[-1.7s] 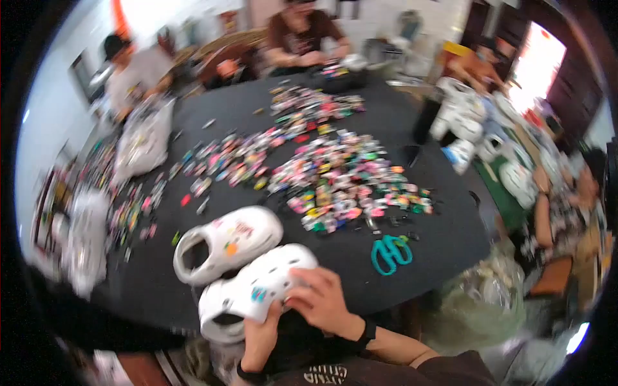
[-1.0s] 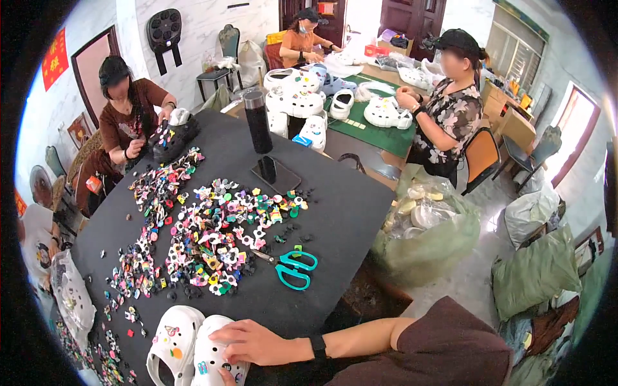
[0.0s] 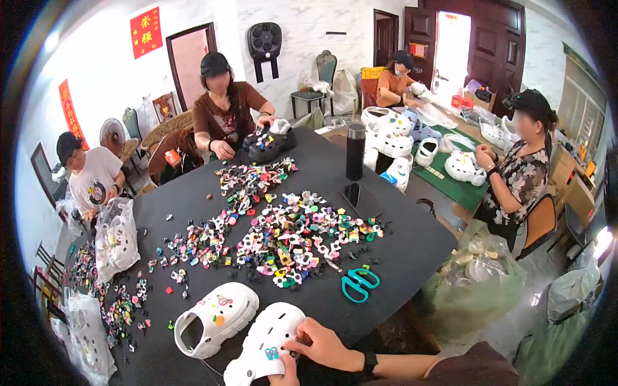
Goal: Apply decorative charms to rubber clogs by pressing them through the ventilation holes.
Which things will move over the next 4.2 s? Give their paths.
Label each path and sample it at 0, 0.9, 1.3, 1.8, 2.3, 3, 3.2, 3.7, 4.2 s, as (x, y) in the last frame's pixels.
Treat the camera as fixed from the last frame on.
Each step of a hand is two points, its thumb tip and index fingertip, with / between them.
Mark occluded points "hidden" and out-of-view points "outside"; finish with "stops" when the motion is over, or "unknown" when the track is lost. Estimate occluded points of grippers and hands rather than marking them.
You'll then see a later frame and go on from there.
white clog with teal flip-flop charm: (266, 347) (277, 353) (263, 352) (263, 351) (263, 348) (271, 355) (270, 358) (272, 354) (273, 352)
small white charm: hidden hidden hidden hidden (315, 315) (302, 352) (303, 354) (320, 345) (314, 345)
left hand: (290, 352)/(279, 342) (299, 354)/(287, 347) (281, 348)/(269, 342) (290, 345)/(276, 337) (287, 340)/(273, 332) (299, 358)/(291, 350) stops
right hand: (284, 346)/(301, 336) (308, 342)/(314, 338) (292, 337)/(299, 332) (293, 334)/(300, 330) (315, 316)/(310, 309) (308, 352)/(304, 344) (307, 352)/(307, 347) (321, 343)/(324, 340) (311, 346)/(311, 340)

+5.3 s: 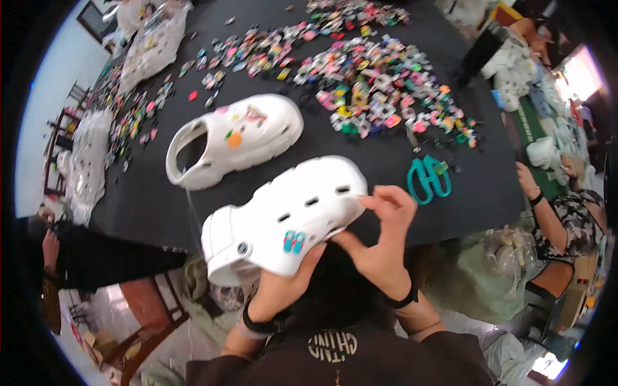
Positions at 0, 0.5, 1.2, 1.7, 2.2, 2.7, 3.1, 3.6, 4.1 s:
white clog with teal flip-flop charm: (284, 218) (281, 223) (250, 215) (252, 197) (255, 171) (254, 164) (338, 163) (335, 156) (429, 161)
white clog with orange fruit charm: (235, 139) (235, 139) (235, 139) (235, 139) (235, 139) (230, 115) (263, 201) (268, 201) (371, 186)
small white charm: (335, 232) (315, 220) (277, 198) (281, 168) (284, 145) (283, 139) hidden hidden hidden
left hand: (319, 249)/(318, 230) (311, 251)/(310, 229) (227, 227)/(226, 207) (184, 188)/(191, 171) (223, 171)/(215, 161) (209, 166)/(205, 141) (307, 236)/(295, 216) (229, 226)/(232, 203) (276, 248)/(264, 209)
right hand: (337, 233)/(362, 199) (323, 237)/(337, 182) (353, 203)/(352, 168) (360, 200)/(355, 190) (359, 204)/(355, 191) (360, 203)/(354, 192) (347, 253)/(340, 232) (295, 229)/(327, 180) (415, 213)/(414, 189)

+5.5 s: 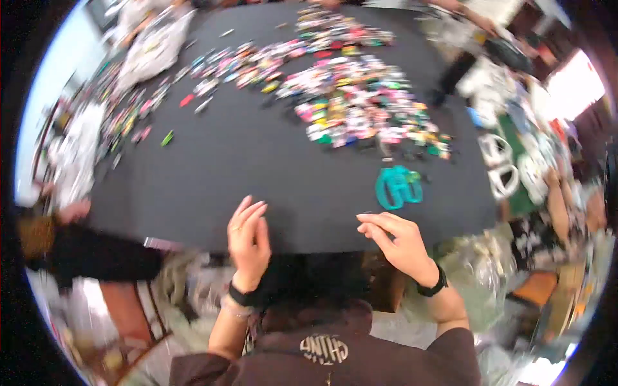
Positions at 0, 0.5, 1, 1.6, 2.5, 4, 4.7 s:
clear plastic slipper bag: hidden (207, 286) (213, 286) (215, 287) (130, 204) (214, 192) (215, 217)
white clog with blue and pink charms: hidden hidden hidden hidden hidden (198, 210) (247, 265)
white clog with planet and red charms: hidden hidden hidden hidden hidden (263, 142) (288, 175)
blue flower charm: hidden hidden hidden hidden hidden (216, 170) (272, 269)
left hand: (261, 221)/(262, 209) (230, 313)/(230, 317) (216, 306)/(213, 309) (211, 310)/(213, 314) (94, 278)/(71, 265) (204, 251)/(211, 254) (127, 170)/(142, 169)
right hand: (372, 226)/(365, 217) (344, 207)/(336, 199) (359, 201)/(355, 191) (348, 209)/(341, 205) (325, 227)/(317, 220) (256, 190)/(267, 161) (335, 261)/(323, 247)

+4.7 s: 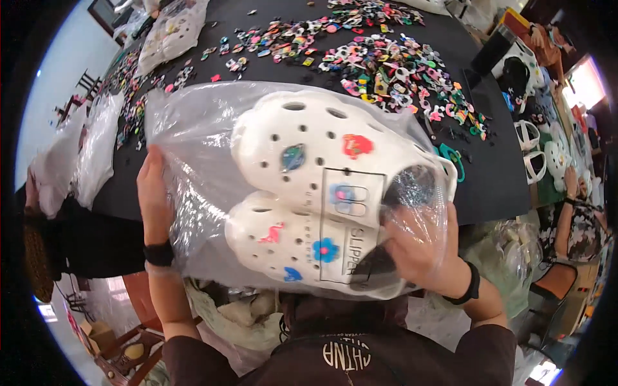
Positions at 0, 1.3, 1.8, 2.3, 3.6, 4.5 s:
clear plastic slipper bag: (290, 188) hidden (569, 132) (589, 134) hidden hidden
white clog with blue and pink charms: (309, 246) (369, 131) (396, 161) (330, 149) (259, 163) (260, 147)
white clog with planet and red charms: (338, 150) (350, 103) (350, 103) (350, 103) (329, 154) (297, 192)
blue flower charm: (325, 250) hidden (309, 134) (302, 111) (267, 137) (261, 137)
left hand: (154, 150)/(170, 149) (446, 305)/(482, 281) (375, 231)/(380, 206) (333, 197)/(293, 151) (304, 182)/(272, 182) (296, 170)/(299, 190)
right hand: (392, 240)/(381, 225) (487, 249)/(488, 211) (568, 159)/(569, 157) (482, 158)/(474, 148) (341, 187)/(345, 178) (352, 226)/(334, 229)

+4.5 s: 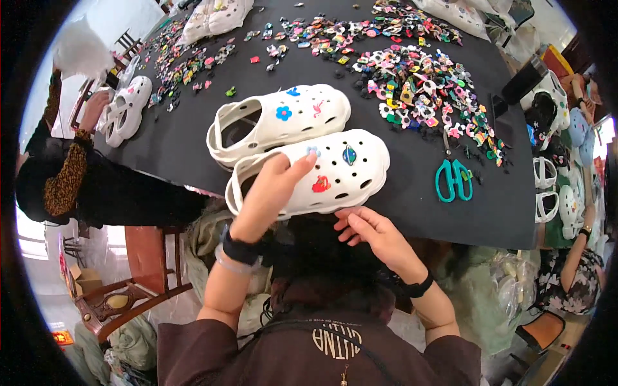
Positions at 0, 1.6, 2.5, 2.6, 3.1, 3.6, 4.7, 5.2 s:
white clog with blue and pink charms: (280, 122) (280, 122) (283, 129) (279, 130) (184, 82) (369, 161) (349, 164) (340, 151)
white clog with planet and red charms: (309, 176) (319, 201) (278, 126) stops
bundle of empty plastic bags: hidden hidden hidden hidden hidden (286, 27) (262, 49) (286, 57)
blue flower charm: (283, 113) (283, 113) (283, 122) (285, 124) (242, 212) hidden hidden hidden
left hand: (311, 154)/(311, 173) (321, 233)/(324, 219) (271, 119)/(283, 131) (288, 123)/(294, 126) (240, 219)/(209, 177) (389, 200)/(389, 177) (381, 197)/(382, 177) (359, 190)/(359, 169)
right hand: (353, 217)/(337, 217) (333, 236)/(332, 233) (351, 227)/(333, 237) (348, 229)/(336, 223) (303, 169)/(311, 147) (442, 193)/(466, 167) (296, 74)/(295, 72) (286, 115)/(286, 74)

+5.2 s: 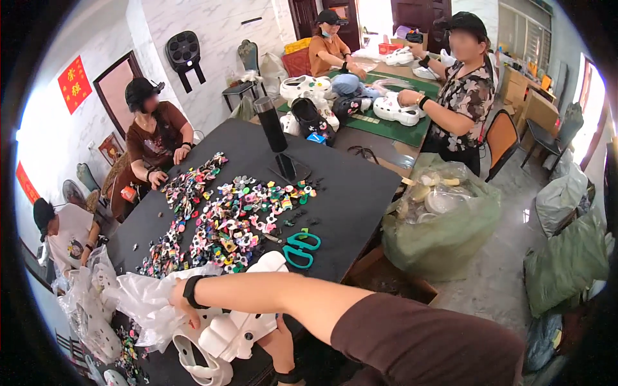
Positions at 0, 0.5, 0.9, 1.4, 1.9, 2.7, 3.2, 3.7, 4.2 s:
white clog with blue and pink charms: (243, 314) (248, 320) (250, 311) (248, 320) (247, 312) (253, 302) (258, 304) (254, 304) (225, 294)
bundle of empty plastic bags: (159, 301) (127, 267) (315, 151) (386, 66) (375, 79) hidden hidden hidden hidden
blue flower charm: hidden hidden hidden hidden hidden (286, 309) (302, 301) (316, 293) (302, 290)
left hand: (280, 317)/(265, 308) (280, 315)/(268, 309) (283, 318)/(267, 312) (279, 326)/(265, 321) (276, 319)/(262, 315) (274, 310)/(275, 309) (285, 306)/(280, 309) (285, 306)/(276, 303) (228, 321)/(231, 307)
right hand: (198, 329)/(173, 306) (156, 256)/(153, 251) (378, 186)/(375, 172) (402, 78)/(412, 76) (329, 271)/(323, 272) (282, 293)/(288, 323) (296, 311)/(287, 316) (315, 288)/(309, 288) (299, 295)/(288, 288)

